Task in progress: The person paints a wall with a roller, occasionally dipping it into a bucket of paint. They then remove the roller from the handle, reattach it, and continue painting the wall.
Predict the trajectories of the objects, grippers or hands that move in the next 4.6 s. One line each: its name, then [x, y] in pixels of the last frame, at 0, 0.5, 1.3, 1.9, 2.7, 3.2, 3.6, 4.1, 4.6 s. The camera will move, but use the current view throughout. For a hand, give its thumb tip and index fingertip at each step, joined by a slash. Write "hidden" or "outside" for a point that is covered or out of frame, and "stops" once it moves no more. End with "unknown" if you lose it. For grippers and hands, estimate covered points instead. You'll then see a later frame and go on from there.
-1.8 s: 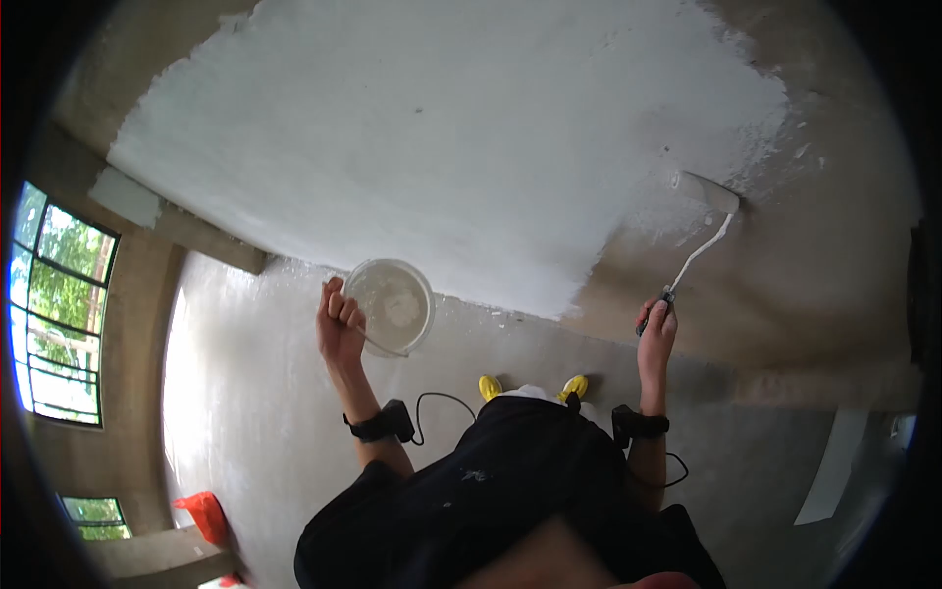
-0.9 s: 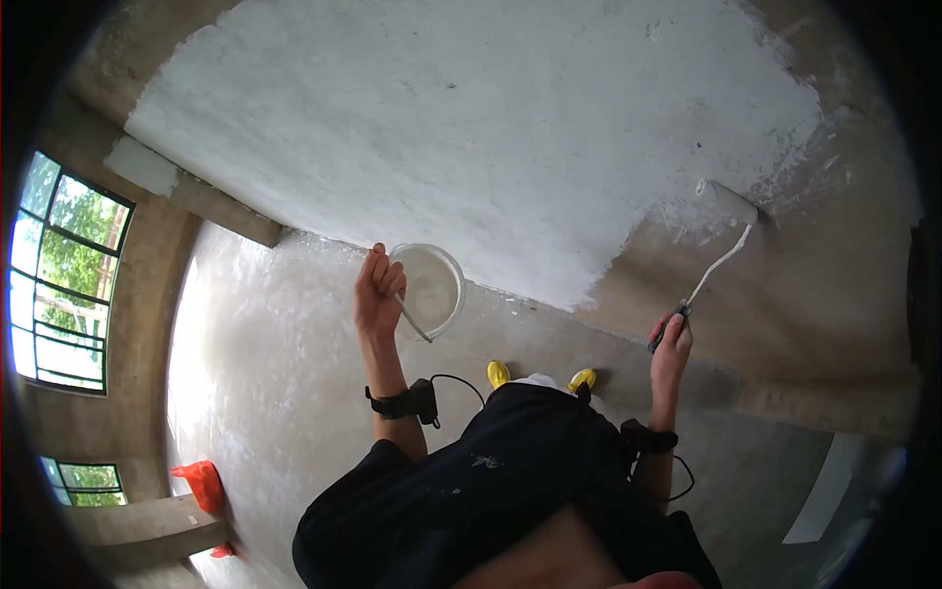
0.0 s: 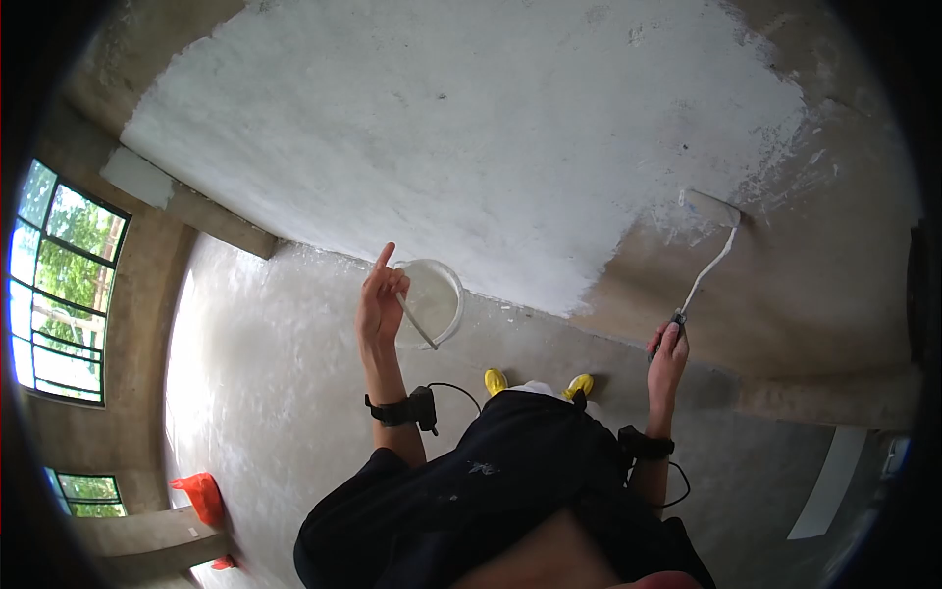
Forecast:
paint roller with dark handle: [715, 262] [714, 262] [713, 264] [738, 239] [705, 251] [725, 250] [695, 266] [715, 243] [708, 242]
white plastic paint bucket: [422, 303] [421, 301] [425, 302] [431, 321] [428, 412] [434, 382] [426, 358] [431, 361] [478, 282]
left hand: [381, 263]/[393, 247] [375, 262]/[393, 246] [393, 272]/[395, 254] [417, 292]/[419, 283] [425, 395]/[429, 398] [425, 366]/[432, 368] [429, 351]/[434, 352] [431, 340]/[430, 335] [474, 288]/[477, 261]
right hand: [674, 322]/[660, 333] [673, 323]/[658, 334] [674, 324]/[661, 338] [696, 307]/[681, 319] [664, 304]/[653, 317] [681, 319]/[663, 331] [655, 323]/[637, 334] [668, 303]/[650, 315] [654, 303]/[634, 310]

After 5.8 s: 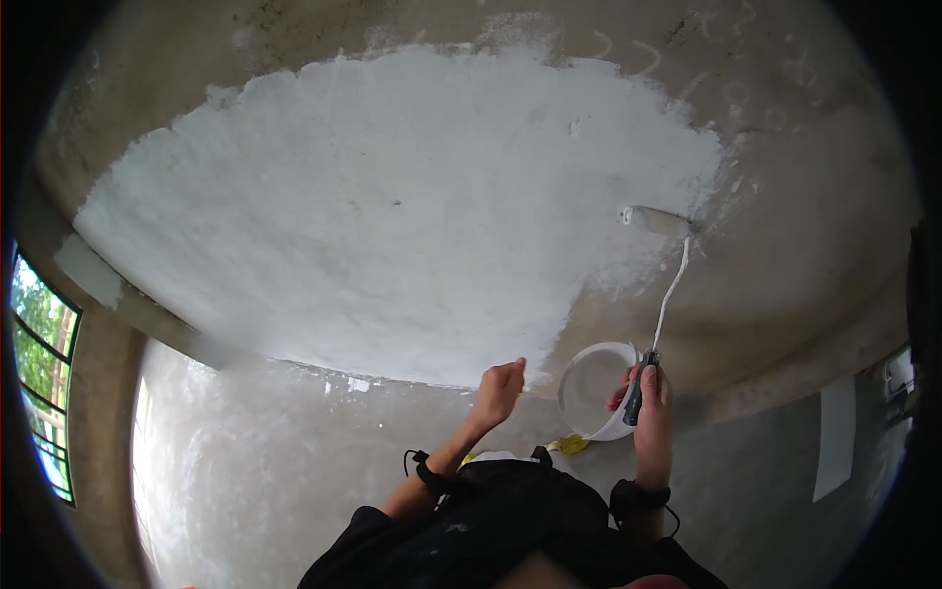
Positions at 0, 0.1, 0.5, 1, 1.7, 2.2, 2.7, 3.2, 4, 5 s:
white plastic paint bucket: [603, 390] [614, 393] [614, 384] [613, 389] [615, 391] [622, 396] [624, 395] [626, 398] [640, 379] [641, 379]
left hand: [522, 366]/[520, 388] [485, 379]/[484, 365] [430, 462]/[425, 456] [437, 444]/[435, 432] outside outside [467, 583]/[479, 583] outside outside outside
right hand: [652, 365]/[635, 378] [655, 362]/[638, 375] [655, 365]/[640, 377] [652, 365]/[637, 376] [657, 371]/[642, 380] [657, 373]/[642, 383] [659, 373]/[644, 384] [658, 377]/[644, 385] [671, 355]/[657, 361] [668, 357]/[656, 365]

